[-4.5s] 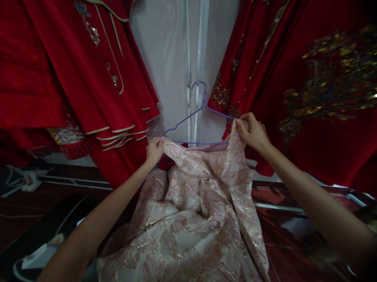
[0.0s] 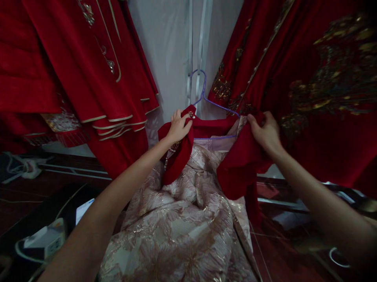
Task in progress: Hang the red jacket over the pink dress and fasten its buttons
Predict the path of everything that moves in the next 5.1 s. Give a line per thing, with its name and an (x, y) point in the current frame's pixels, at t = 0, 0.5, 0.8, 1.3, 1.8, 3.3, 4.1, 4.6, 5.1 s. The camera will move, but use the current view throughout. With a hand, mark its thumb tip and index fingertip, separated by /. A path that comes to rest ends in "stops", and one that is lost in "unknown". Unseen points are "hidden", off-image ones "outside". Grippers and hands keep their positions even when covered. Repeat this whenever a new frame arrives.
red cropped jacket: (209, 133) (203, 135) (207, 143) (206, 143) (205, 144) (205, 143) (208, 138) (206, 142) (205, 143)
left hand: (191, 121)/(191, 119) (185, 140)/(186, 136) (199, 154)/(200, 151) (197, 147)/(194, 141) (197, 147)/(198, 142) (202, 146)/(202, 146) (206, 145)/(208, 144) (191, 158)/(191, 158) (182, 155)/(176, 150)
right hand: (247, 117)/(253, 118) (223, 130)/(227, 128) (207, 142)/(212, 141) (206, 145)/(210, 141) (206, 142)/(207, 139) (203, 143)/(203, 137) (230, 152)/(229, 143) (197, 161)/(193, 155) (187, 152)/(184, 150)

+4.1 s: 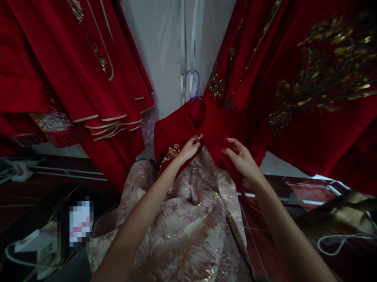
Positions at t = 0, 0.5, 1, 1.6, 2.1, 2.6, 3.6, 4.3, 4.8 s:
left hand: (201, 144)/(202, 142) (185, 156)/(186, 156) (177, 154)/(172, 149) (177, 152)/(173, 148) (179, 152)/(174, 147) (179, 151)/(177, 147) (178, 150)/(177, 146) (176, 150)/(176, 148) (172, 165)/(172, 163)
right hand: (222, 150)/(222, 141) (191, 159)/(187, 153) (182, 150)/(178, 148) (182, 152)/(177, 146) (182, 151)/(178, 148) (183, 149)/(182, 146) (185, 152)/(182, 148) (180, 147)/(178, 146) (194, 163)/(191, 159)

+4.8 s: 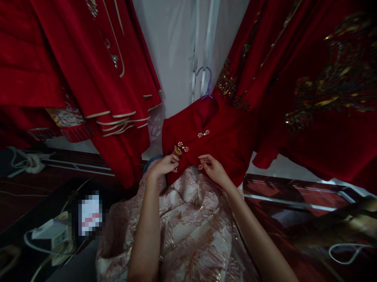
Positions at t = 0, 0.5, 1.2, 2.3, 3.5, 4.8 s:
left hand: (180, 163)/(180, 161) (182, 176)/(180, 169) (184, 171)/(185, 169) (186, 171)/(186, 169) (185, 171)/(186, 168) (183, 148)/(184, 147)
right hand: (202, 162)/(199, 158) (198, 172)/(200, 170) (191, 168)/(190, 165) (191, 168)/(189, 165) (192, 172)/(193, 170) (203, 175)/(202, 173)

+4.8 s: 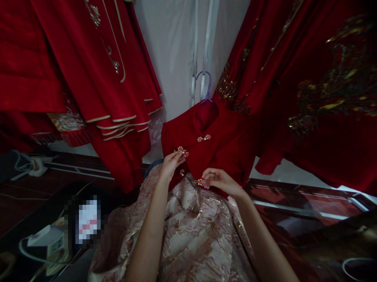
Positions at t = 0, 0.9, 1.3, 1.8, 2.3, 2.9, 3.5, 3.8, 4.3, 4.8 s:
red cropped jacket: (209, 146) (209, 147) (209, 147) (210, 150) (210, 145) (206, 139) (209, 126) (211, 128) (171, 156) (171, 156)
pink brocade dress: (185, 227) (185, 227) (185, 227) (185, 227) (185, 227) (185, 227) (185, 227) (185, 227) (198, 207) (197, 204)
left hand: (183, 153)/(184, 152) (183, 151)/(184, 153) (194, 143)/(196, 141) (206, 142)/(207, 140) (207, 137)/(205, 136) (192, 139)/(191, 134) (172, 124)/(182, 119) (170, 126)/(178, 122) (174, 133)/(177, 133) (170, 125)/(171, 129)
right hand: (203, 182)/(202, 179) (199, 183)/(198, 180) (219, 192)/(217, 188) (221, 194)/(217, 190) (211, 178)/(208, 168) (207, 128)/(226, 124) (244, 113)/(252, 111) (252, 115)/(255, 123) (258, 119)/(255, 122) (264, 118)/(262, 120)

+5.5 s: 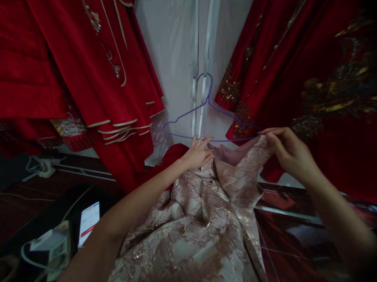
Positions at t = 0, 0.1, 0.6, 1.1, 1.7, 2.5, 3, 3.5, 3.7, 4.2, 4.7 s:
red cropped jacket: (171, 159) (171, 159) (171, 159) (171, 159) (171, 159) (171, 159) (170, 163) (161, 159) (171, 143) (177, 139) (172, 142)
pink brocade dress: (193, 215) (193, 216) (194, 220) (204, 233) (204, 222) (200, 223) (202, 225) (202, 225) (202, 226) (196, 228) (196, 228)
left hand: (213, 157)/(211, 156) (214, 159)/(211, 157) (210, 162)/(207, 161) (224, 163)/(221, 164) (162, 140)/(163, 144) (181, 122)/(181, 127) (179, 178)/(176, 167) (165, 129)/(165, 133) (181, 111)/(178, 114) (196, 98)/(194, 102) (193, 106)/(192, 108)
right hand: (271, 136)/(266, 135) (287, 136)/(284, 135) (299, 133)/(297, 133) (262, 113)/(261, 115) (252, 113)/(254, 113) (252, 113)/(256, 116) (249, 115)/(253, 117) (246, 116)/(251, 117) (245, 117)/(251, 121) (220, 127)/(222, 128) (200, 134)/(196, 141)

